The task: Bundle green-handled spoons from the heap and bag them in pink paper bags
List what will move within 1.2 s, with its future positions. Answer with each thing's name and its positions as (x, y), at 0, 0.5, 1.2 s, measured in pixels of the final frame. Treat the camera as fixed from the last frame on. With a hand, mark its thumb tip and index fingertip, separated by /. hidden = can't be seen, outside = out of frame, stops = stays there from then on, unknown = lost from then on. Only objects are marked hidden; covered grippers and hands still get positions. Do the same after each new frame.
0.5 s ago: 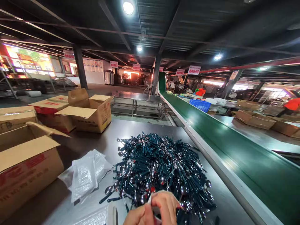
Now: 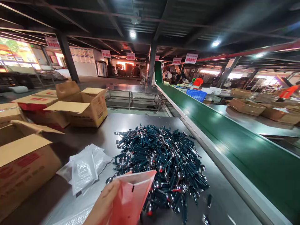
pink paper bag: (131, 199) (146, 199) (144, 213)
left hand: (119, 179)/(133, 178) (137, 178)/(144, 182) (126, 196)/(135, 209)

